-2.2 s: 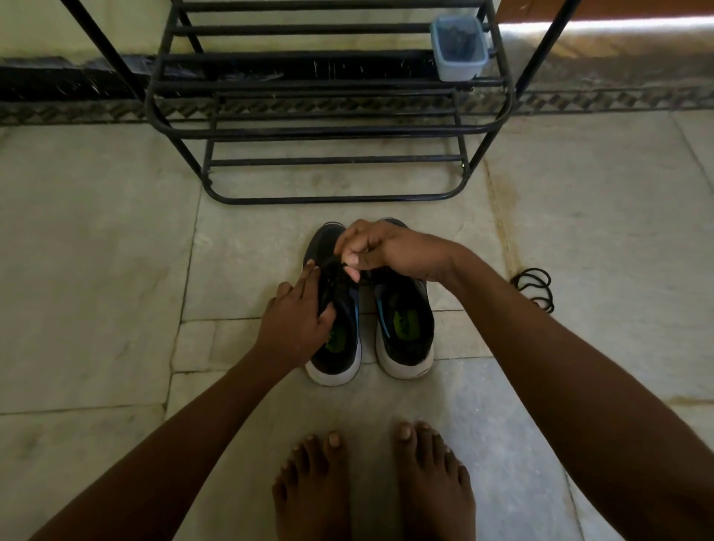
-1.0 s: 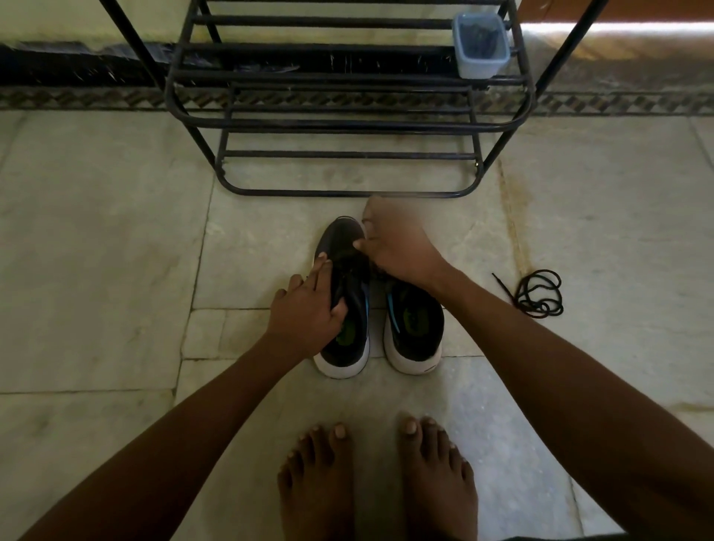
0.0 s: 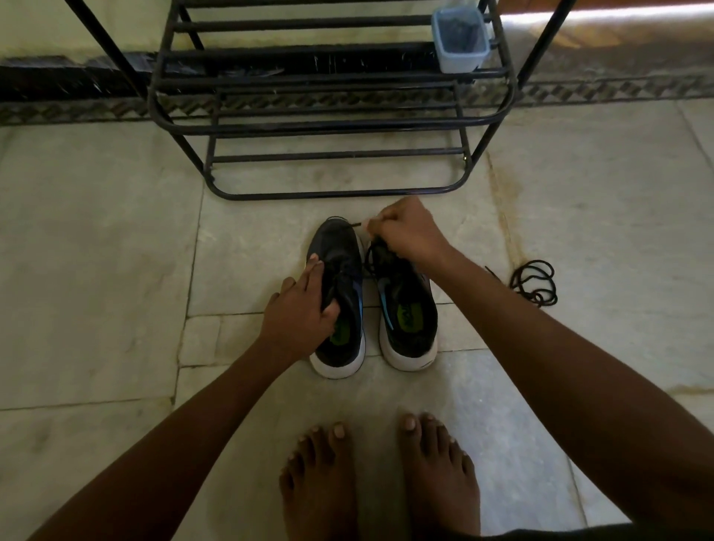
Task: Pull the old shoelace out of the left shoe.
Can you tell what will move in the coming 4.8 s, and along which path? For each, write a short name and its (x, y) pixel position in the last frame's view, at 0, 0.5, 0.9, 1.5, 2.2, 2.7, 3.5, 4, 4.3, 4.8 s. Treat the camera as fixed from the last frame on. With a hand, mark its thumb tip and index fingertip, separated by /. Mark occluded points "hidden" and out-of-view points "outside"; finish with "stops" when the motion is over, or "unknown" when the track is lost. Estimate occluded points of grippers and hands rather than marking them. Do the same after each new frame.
black shoelace: (366, 248) (343, 262) (351, 264) (348, 264) (342, 264) (337, 261) (337, 265) (326, 265) (342, 263) (334, 265)
left hand: (337, 299)/(320, 259) (331, 273)/(336, 267) (330, 267)/(333, 271) (321, 269)/(315, 265) (292, 254)/(297, 244) (304, 237)/(308, 235) (320, 268)/(317, 264) (296, 209)/(300, 214) (323, 275)/(327, 272) (329, 258)/(321, 265)
right hand: (369, 224)/(378, 241) (357, 281)/(361, 274) (351, 308)/(354, 296) (363, 351)/(362, 329) (351, 308)/(352, 296) (349, 306)/(354, 290) stops

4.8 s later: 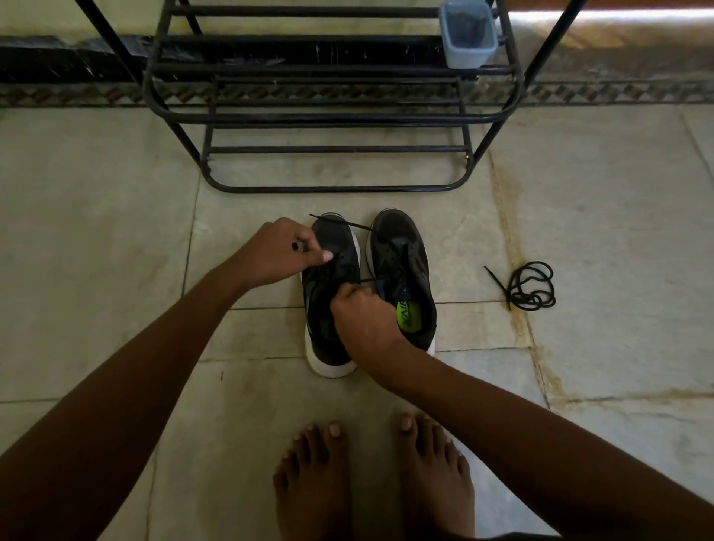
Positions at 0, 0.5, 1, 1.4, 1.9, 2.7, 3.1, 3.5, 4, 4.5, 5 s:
black shoelace: (332, 261) (317, 266) (324, 268) (314, 264) (317, 262) (309, 255) (330, 253) (302, 260) (313, 265) (285, 268) (318, 258)
left hand: (328, 254)/(320, 261) (314, 255)/(322, 253) (326, 260)/(328, 260) (312, 239)/(318, 244) (320, 230)/(318, 238) (309, 207)/(308, 223) (311, 262)/(320, 259) (302, 214)/(300, 206) (328, 255)/(320, 256) (275, 260)/(266, 259) (329, 305)/(323, 237)
right hand: (343, 303)/(350, 291) (335, 288)/(351, 284) (342, 301)/(346, 291) (338, 302)/(342, 293) (339, 303)/(343, 291) (341, 300)/(344, 290) (343, 298)/(347, 291) (339, 299)/(343, 285) (340, 299)/(344, 287) (321, 295)/(341, 295) (350, 265)/(335, 255)

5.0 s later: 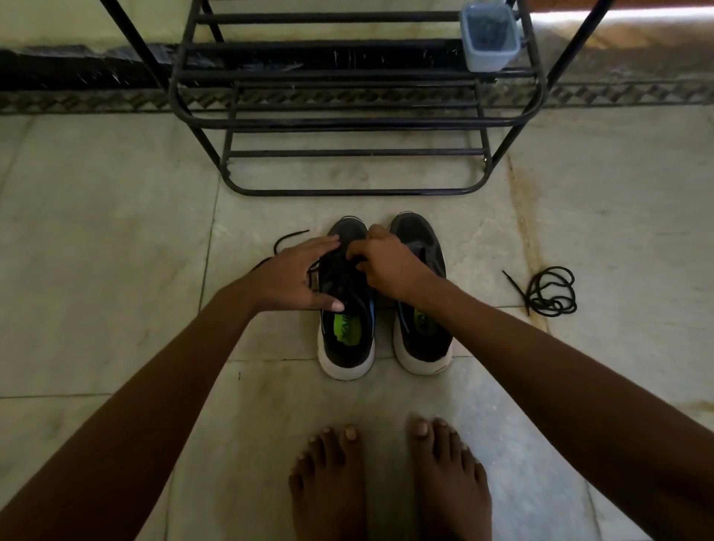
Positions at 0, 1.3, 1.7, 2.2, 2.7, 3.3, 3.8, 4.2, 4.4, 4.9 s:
black shoelace: (335, 261) (369, 258) (375, 244) (377, 265) (365, 255) (373, 261) (359, 265) (378, 239) (376, 233) (370, 224)
left hand: (346, 308)/(340, 241) (354, 305)/(337, 254) stops
right hand: (367, 268)/(352, 258) (388, 246)/(407, 253) (387, 220)/(395, 248) (397, 250)/(399, 252) (364, 239)/(383, 252) (367, 233)/(380, 245) (357, 268)/(367, 263) (370, 219)/(394, 237) (381, 210)/(391, 231) (386, 202)/(386, 221)

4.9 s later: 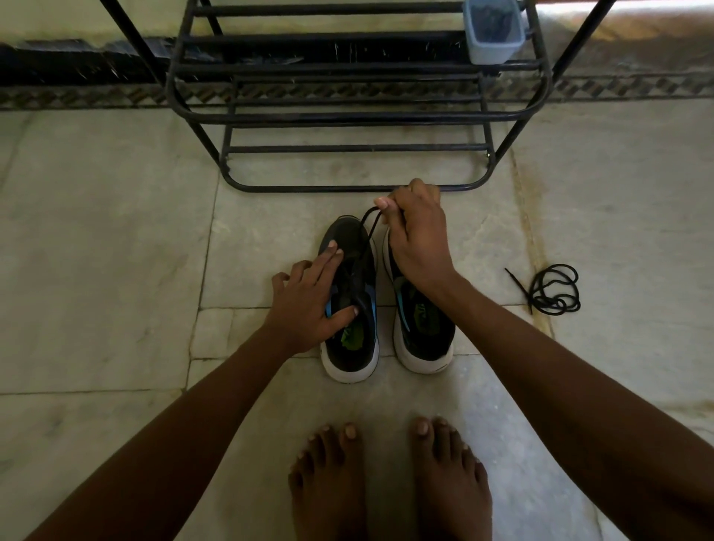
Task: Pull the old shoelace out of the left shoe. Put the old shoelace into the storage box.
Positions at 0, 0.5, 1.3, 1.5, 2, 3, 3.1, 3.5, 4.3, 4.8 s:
black shoelace: (370, 221) (355, 218) (524, 226) (539, 289) (554, 289) (514, 280) (514, 280) (515, 282) (521, 284) (521, 284)
left hand: (355, 307)/(338, 252) (351, 307)/(334, 253) (353, 308)/(337, 253) (354, 309)/(338, 253) (354, 306)/(339, 251) (348, 299)/(338, 270) (348, 298)/(338, 269) (353, 297)/(341, 268) (387, 173)/(398, 155) (482, 68)/(488, 24)
right hand: (386, 199)/(386, 218) (363, 197)/(361, 229) (515, 229)/(534, 244) (541, 267)/(557, 263) (513, 275)/(527, 270) (556, 288)/(541, 279) (557, 287)/(548, 267) (543, 277)/(542, 260) (535, 121)/(527, 122) (526, 21)/(519, 39)

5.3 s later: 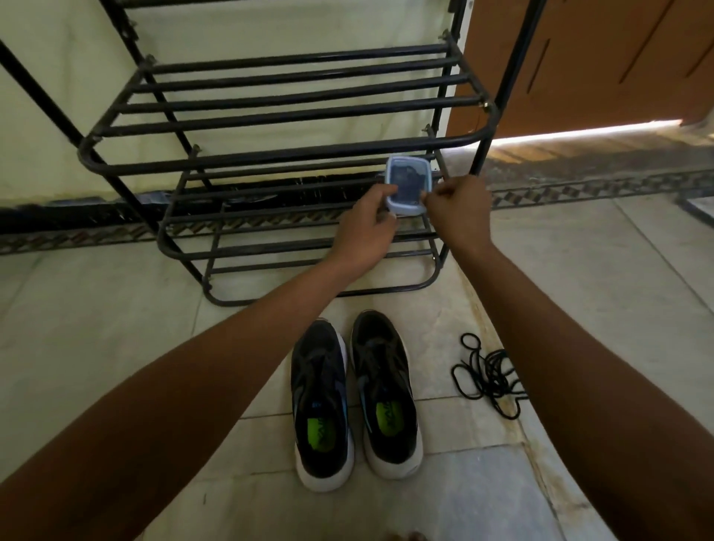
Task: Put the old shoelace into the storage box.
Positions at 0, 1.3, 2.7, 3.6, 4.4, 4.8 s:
small translucent plastic box: (407, 191) (314, 378) (226, 382) (177, 398) (213, 397) (196, 398)
blue plastic lid: (408, 184) (319, 376) (222, 389) hidden (219, 459) (219, 459)
bundle of black shoelaces: (408, 186) (303, 387) (205, 384) (150, 408) (188, 406) (191, 366)
left hand: (390, 215)/(395, 187) (293, 340)/(326, 357) (193, 374)/(228, 370) (136, 399)/(155, 389) (184, 385)/(209, 382) (170, 385)/(174, 382)
right hand: (427, 193)/(427, 201) (320, 371)/(324, 345) (233, 378)/(230, 355) (231, 490)/(207, 452) (210, 406)/(215, 401) (224, 365)/(209, 349)

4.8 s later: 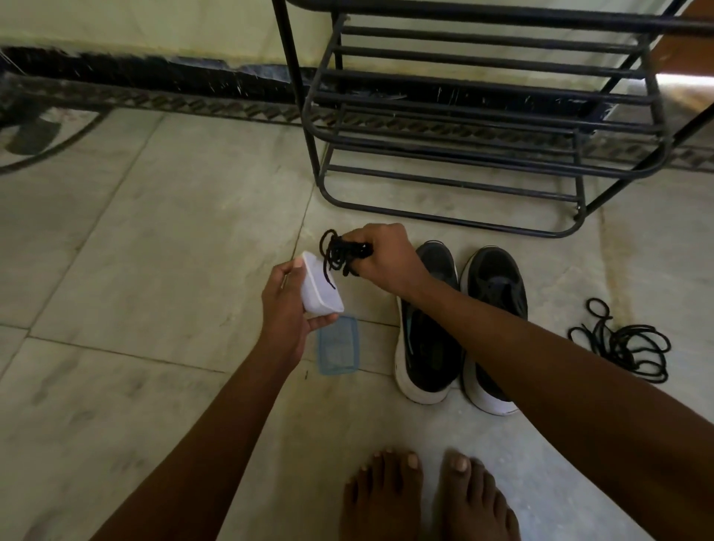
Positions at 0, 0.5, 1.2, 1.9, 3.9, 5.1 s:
small translucent plastic box: (319, 286) (318, 289) (292, 293) (322, 297) (390, 295) (585, 149)
blue plastic lid: (338, 345) (338, 345) (330, 347) (339, 267) (400, 292) (612, 138)
left hand: (304, 266)/(307, 264) (300, 270)/(300, 266) (271, 277)/(267, 272) (313, 284)/(327, 280) (368, 256)/(381, 269) (558, 191)/(558, 134)
right hand: (351, 261)/(339, 242) (357, 274)/(347, 224) (350, 364)/(341, 316) (354, 278)/(342, 265) (405, 245)/(404, 284) (619, 161)/(620, 143)

